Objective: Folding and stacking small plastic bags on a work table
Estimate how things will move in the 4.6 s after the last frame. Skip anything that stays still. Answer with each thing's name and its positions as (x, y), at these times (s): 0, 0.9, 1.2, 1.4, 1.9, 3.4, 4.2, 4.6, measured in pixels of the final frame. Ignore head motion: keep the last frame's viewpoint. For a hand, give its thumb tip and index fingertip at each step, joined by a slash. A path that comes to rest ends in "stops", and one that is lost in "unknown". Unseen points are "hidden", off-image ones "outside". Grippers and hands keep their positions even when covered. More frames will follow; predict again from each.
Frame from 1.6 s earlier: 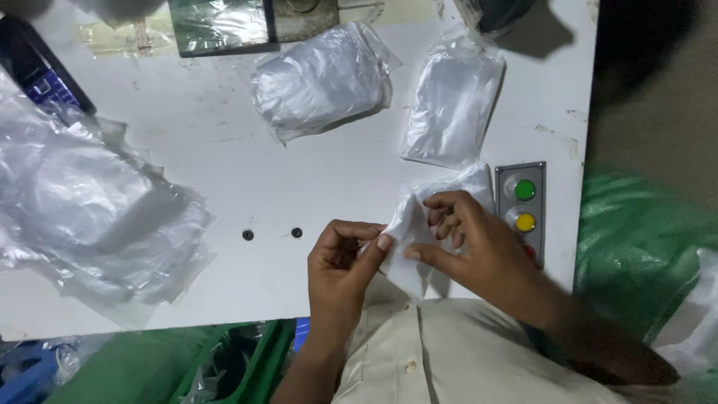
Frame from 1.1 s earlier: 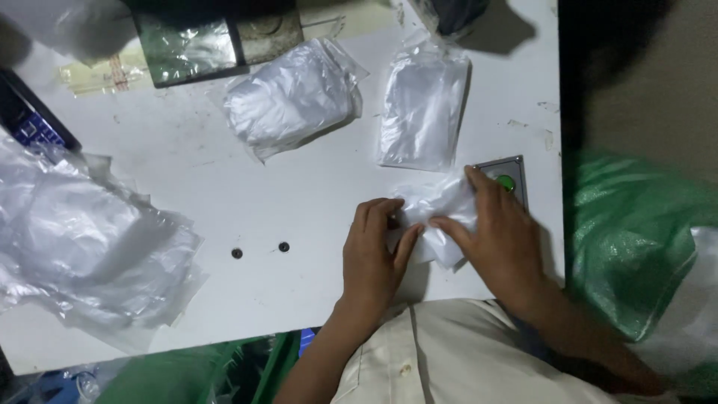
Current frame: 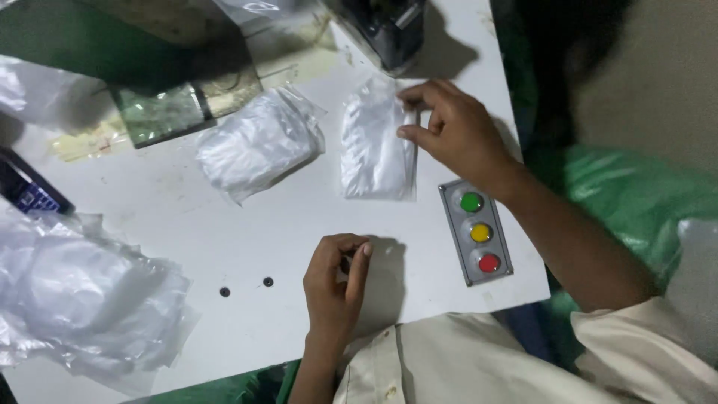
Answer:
oblong pouch filled with plastic bags: (378, 144) (376, 251) (433, 152) stops
bunch of clear plastic bags: hidden hidden hidden hidden outside (362, 224) (393, 342) (400, 305)
bunch of clear plastic bags: hidden hidden hidden hidden (2, 54) (233, 237) stops
left hand: (364, 246)/(366, 244) (350, 245)/(342, 235) (164, 206)/(184, 193) outside/(49, 158) (16, 33)/(38, 44) (368, 247)/(361, 249) (364, 336)/(338, 374) (367, 302)/(323, 277)
right hand: (403, 126)/(399, 104) (370, 251)/(356, 225) (372, 147)/(365, 87) (291, 23)/(304, 12) outside (445, 226)/(398, 187) (404, 319)/(385, 313) (407, 303)/(401, 282)

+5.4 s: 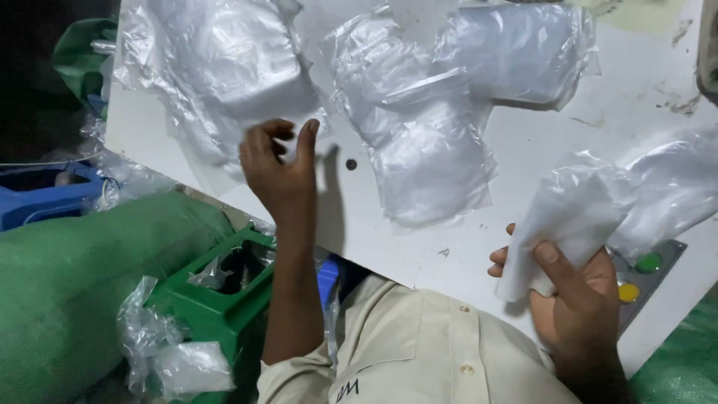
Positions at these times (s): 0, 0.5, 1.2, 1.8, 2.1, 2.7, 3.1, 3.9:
bunch of clear plastic bags: (564, 224) (534, 237) (524, 255) (567, 228) (586, 231) (557, 224) (544, 224) (561, 268)
single clear plastic bag: hidden (366, 126) (509, 192) (552, 214) (586, 231) (557, 224) (544, 224) (561, 268)
left hand: (320, 129)/(294, 129) (384, 178)/(374, 173) (521, 214)/(507, 215) (603, 265)/(587, 255) (551, 266)/(570, 229) (543, 216)/(536, 188) (537, 230)/(539, 202) (542, 273)/(541, 250)
right hand: (542, 247)/(538, 222) (506, 265)/(529, 218) (498, 256)/(501, 222) (569, 273)/(565, 258) (600, 246)/(594, 227) (536, 271)/(573, 241) (486, 306)/(501, 260) (526, 293)/(608, 239)

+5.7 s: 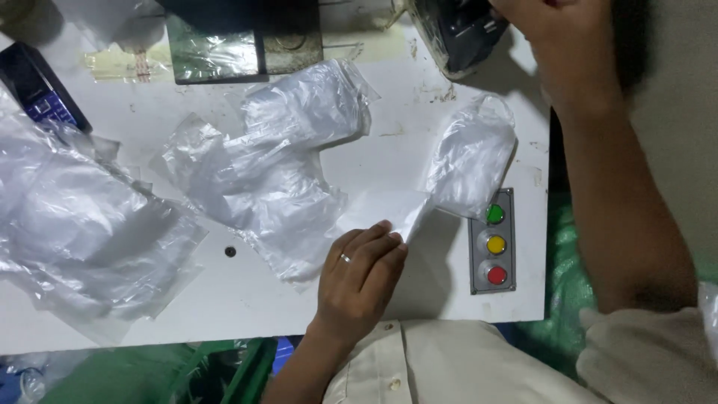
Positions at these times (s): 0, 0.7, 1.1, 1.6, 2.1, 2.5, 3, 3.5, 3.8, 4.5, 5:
bunch of clear plastic bags: (384, 219) (368, 224) (331, 235) stops
bunch of clear plastic bags: (256, 193) (256, 193) (256, 193) (285, 206) (347, 199) (343, 205) (369, 311) (360, 313) (334, 275) (373, 239) (350, 254)
single clear plastic bag: (384, 219) (368, 224) (331, 235) stops
single clear plastic bag: hidden hidden hidden hidden hidden hidden hidden hidden hidden (125, 229) (279, 236)
left hand: (401, 247)/(400, 248) (406, 245)/(408, 241) (252, 246)/(237, 238) (265, 197)/(250, 198) (285, 222)/(262, 196) (296, 244)/(330, 231) (347, 328)/(371, 321) (361, 328)/(341, 291) (330, 289)/(329, 266) (196, 252)/(186, 242) (303, 249)/(308, 250)
right hand: outside (424, 224)/(444, 220) (377, 203)/(384, 165) (310, 226)/(313, 167) (339, 223)/(370, 187) (359, 222)/(357, 192) (402, 294)/(390, 265) (386, 323)/(370, 305) (350, 297)/(353, 248) (370, 261)/(370, 235) (349, 274)/(349, 242)

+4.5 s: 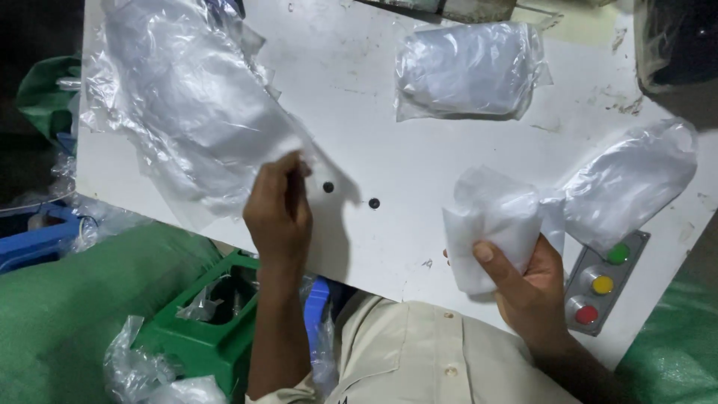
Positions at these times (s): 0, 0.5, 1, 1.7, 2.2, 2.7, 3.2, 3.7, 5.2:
bunch of clear plastic bags: (491, 230) (458, 236) (457, 223) (449, 178) (433, 204) (434, 258) (423, 235) (433, 266) (448, 221)
single clear plastic bag: (252, 129) (391, 191) (397, 180) (450, 173) (432, 205) (434, 259) (423, 236) (433, 267) (445, 221)
left hand: (306, 176)/(300, 163) (409, 213)/(415, 216) (439, 216)/(431, 207) (455, 217)/(455, 175) (422, 198)/(417, 182) (429, 252)/(429, 234) (423, 217)/(409, 206) (427, 253)/(420, 243) (454, 255)/(451, 259)
right hand: (479, 251)/(483, 224) (448, 255)/(458, 223) (448, 252)/(446, 231) (473, 196)/(483, 177) (421, 269)/(422, 230) (451, 255)/(450, 224) (428, 296)/(425, 254) (443, 260)/(443, 241) outside

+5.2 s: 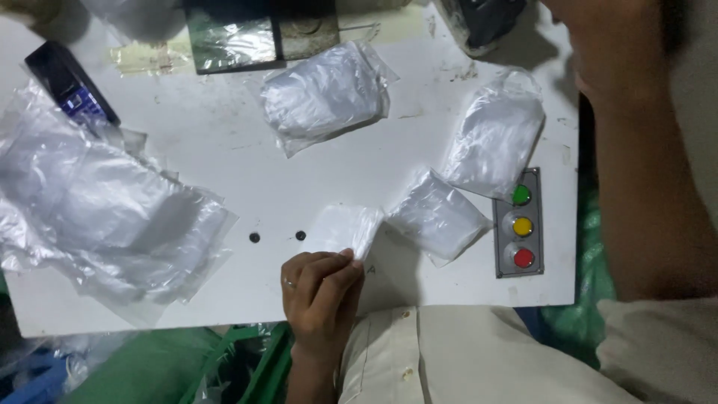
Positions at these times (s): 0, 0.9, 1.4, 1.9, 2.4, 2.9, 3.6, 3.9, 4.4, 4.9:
oblong pouch filled with plastic bags: (494, 137) (494, 137) (518, 129) (464, 185) (408, 217) (461, 186) stops
bunch of clear plastic bags: (438, 215) (435, 210) (506, 207) hidden hidden hidden hidden hidden hidden hidden
bunch of clear plastic bags: (342, 233) (437, 250) (534, 216) hidden hidden hidden hidden hidden hidden hidden
single clear plastic bag: (438, 215) (435, 210) (506, 207) hidden hidden hidden hidden hidden hidden hidden
single clear plastic bag: (342, 233) (437, 250) (534, 216) hidden hidden hidden hidden hidden hidden hidden
bunch of clear plastic bags: hidden hidden outside outside outside outside outside (448, 24) (489, 131) (464, 187)
bunch of clear plastic bags: hidden hidden hidden hidden hidden outside outside (75, 39) (306, 190) (306, 190)
left hand: (362, 259)/(359, 265) (405, 241)/(393, 234) (535, 137)/(533, 98) (453, 174)/(448, 158) (399, 218)/(399, 210) (202, 116)/(220, 108) outside (115, 80)/(71, 70) (368, 200)/(306, 160) (434, 215)/(417, 217)
right hand: outside/(573, 10) (432, 235)/(457, 217) (546, 220)/(580, 198) (585, 143)/(611, 132) (419, 280)/(416, 237) (442, 90)/(456, 34) outside (457, 69)/(505, 38) (506, 154)/(525, 118) (503, 196)/(491, 189)

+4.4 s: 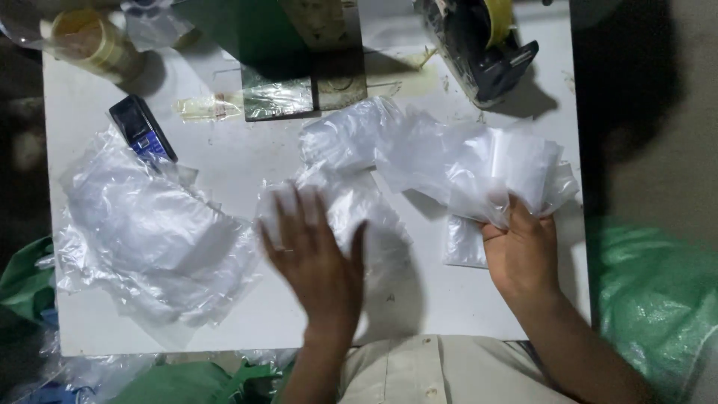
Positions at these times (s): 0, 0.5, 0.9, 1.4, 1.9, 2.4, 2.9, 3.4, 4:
bunch of clear plastic bags: (482, 168) (463, 215) (460, 225) (456, 246) (447, 280) (424, 325) (437, 305) (415, 271) (421, 243)
left hand: (380, 228)/(328, 192) (438, 242)/(424, 243) (386, 221)/(399, 229) (432, 303)/(423, 310) (419, 322)/(407, 283) (419, 357)/(384, 383) (420, 307)/(389, 290) (407, 285)/(397, 239) (361, 274)/(321, 240)
right hand: (499, 188)/(513, 158) (497, 222)/(487, 217) (475, 218)/(472, 201) (485, 252)/(468, 233) (471, 327)/(467, 296) (456, 324)/(441, 313) (458, 327)/(459, 324) (435, 294)/(438, 250) (420, 260)/(429, 239)

